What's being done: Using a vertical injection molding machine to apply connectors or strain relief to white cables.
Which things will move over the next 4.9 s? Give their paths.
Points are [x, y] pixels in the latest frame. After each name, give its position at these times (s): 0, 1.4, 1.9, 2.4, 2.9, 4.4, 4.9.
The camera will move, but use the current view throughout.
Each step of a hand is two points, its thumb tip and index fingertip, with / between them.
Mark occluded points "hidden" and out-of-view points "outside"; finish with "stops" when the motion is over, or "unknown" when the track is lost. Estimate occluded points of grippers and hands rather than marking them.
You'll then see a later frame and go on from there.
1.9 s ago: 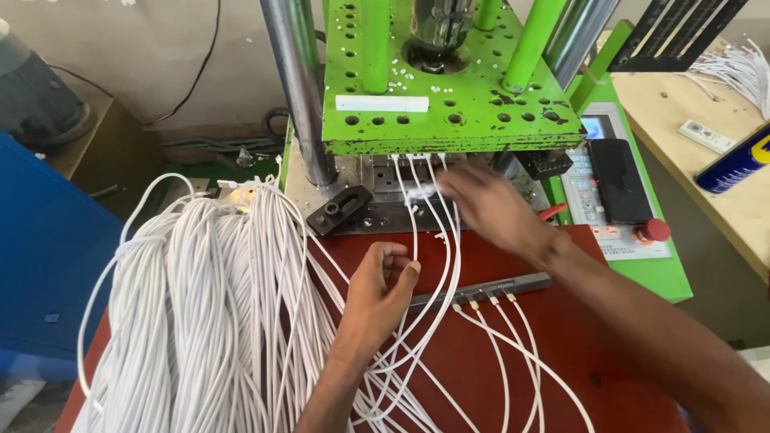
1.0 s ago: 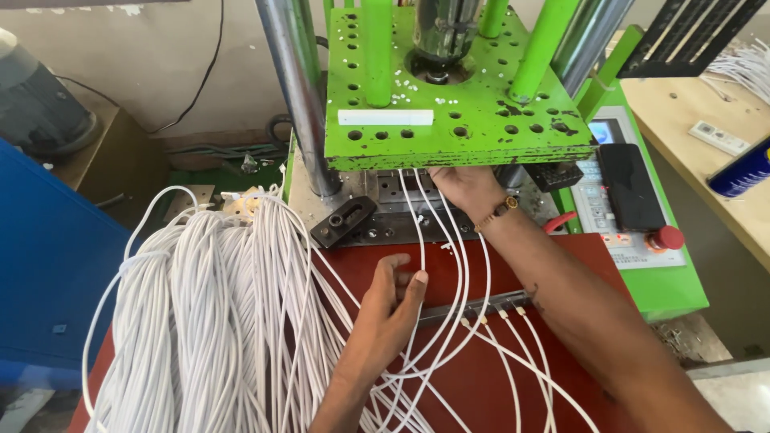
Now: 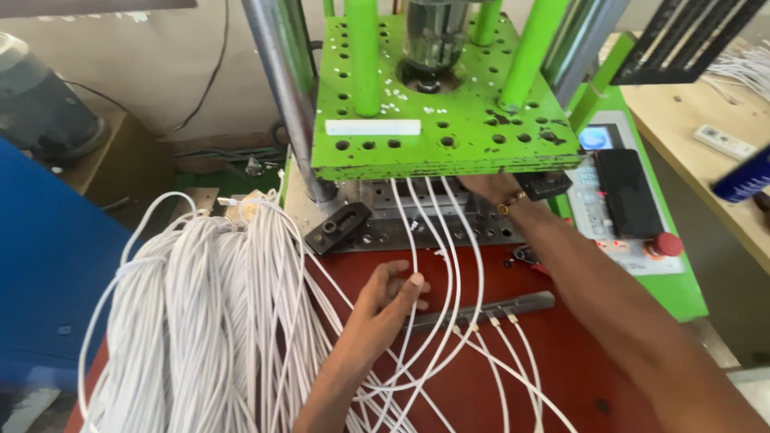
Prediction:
grey metal connector holder bar: [486, 312] [469, 327] [462, 284] hidden hidden hidden hidden
bunch of four white cables: [517, 378] [529, 420] [532, 387] [482, 284] [474, 271] stops
left hand: [416, 278]/[408, 270] outside [552, 368]/[529, 376] [463, 236]/[481, 246] [443, 203]/[462, 214] [426, 204]/[434, 212] [427, 200]/[437, 212]
right hand: [448, 152]/[451, 141] [549, 333]/[501, 305] [539, 292]/[511, 266] [474, 192]/[469, 182] [458, 179]/[459, 172] [447, 197]/[447, 198] [456, 188]/[460, 191]

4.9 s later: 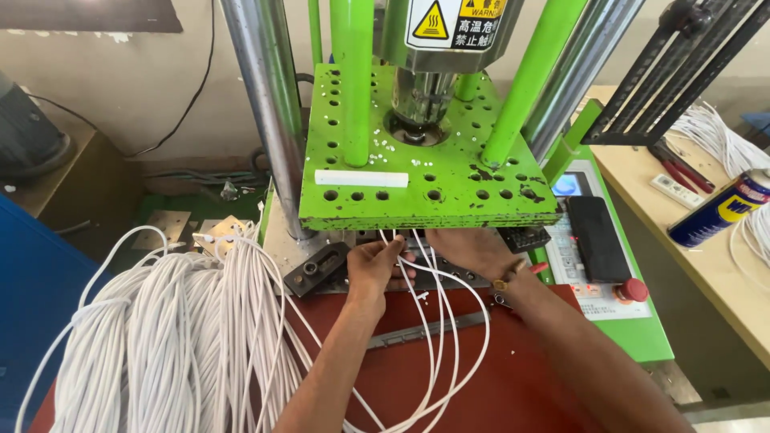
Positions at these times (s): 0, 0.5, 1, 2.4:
right hand: [428, 226]/[432, 229] [438, 196]/[432, 191] [438, 190]/[425, 189] [437, 187]/[423, 192]

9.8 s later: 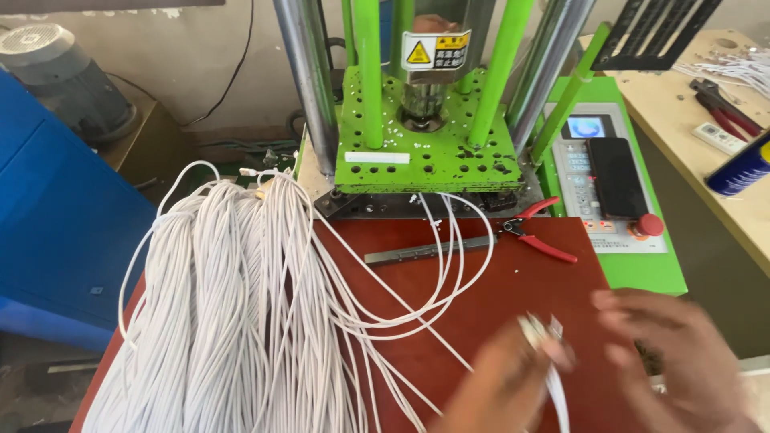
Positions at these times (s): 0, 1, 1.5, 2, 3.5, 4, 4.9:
grey metal connector holder bar: [430, 250] [437, 253] [485, 272] [475, 271] [451, 269] [448, 269] [452, 274]
bunch of four white cables: hidden [545, 337] [546, 344] [552, 350] [507, 355] [524, 342] [510, 345]
right hand: [612, 359]/[601, 316] [519, 277]/[519, 269] [513, 284]/[513, 273] [504, 289]/[504, 275] [481, 285]/[463, 268] [490, 281]/[480, 264] [480, 277]/[480, 270]

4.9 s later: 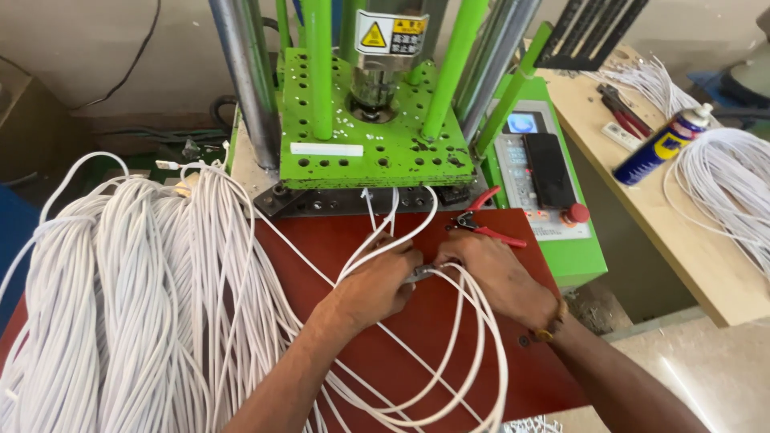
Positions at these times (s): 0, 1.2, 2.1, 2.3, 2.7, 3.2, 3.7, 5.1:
grey metal connector holder bar: [422, 272] [430, 271] [436, 271] [435, 270] [434, 269] [439, 269] stops
bunch of four white cables: [476, 337] [489, 336] [490, 332] [490, 329] [488, 328] [490, 328] [489, 326] [484, 314]
left hand: [409, 289]/[413, 276] [411, 292]/[417, 272] [411, 291]/[413, 277] [410, 289]/[413, 277] [410, 289]/[414, 277] [428, 283]/[418, 277] [427, 291]/[420, 276] [425, 291]/[420, 268]
right hand: [445, 271]/[443, 264] [466, 270]/[457, 261] [480, 268]/[476, 255] [475, 263]/[473, 255] [472, 262]/[472, 253] [475, 268]/[473, 255] [477, 272]/[471, 251] [476, 270]/[467, 250]

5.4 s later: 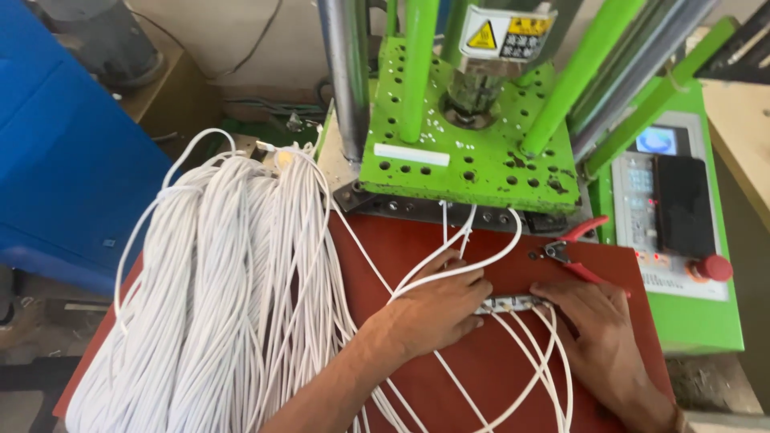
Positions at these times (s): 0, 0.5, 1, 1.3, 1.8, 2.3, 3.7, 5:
grey metal connector holder bar: [505, 304] [500, 307] [495, 312] [496, 312] [498, 314] [490, 317] [493, 319] [482, 313]
bunch of four white cables: [544, 363] [537, 369] [532, 380] [533, 379] [529, 379] [512, 380] [504, 365] [501, 355]
left hand: [477, 324]/[476, 300] [474, 331]/[474, 308] [471, 333]/[473, 308] [471, 334]/[470, 311] [469, 334]/[470, 311] [462, 335]/[462, 312] [459, 336]/[458, 315] [455, 333]/[461, 307]
right hand: [550, 316]/[539, 291] [542, 320]/[536, 294] [531, 323]/[529, 299] [533, 325]/[530, 299] [534, 329]/[528, 301] [550, 278]/[548, 257] [576, 265]/[580, 239] [486, 154]/[475, 144]

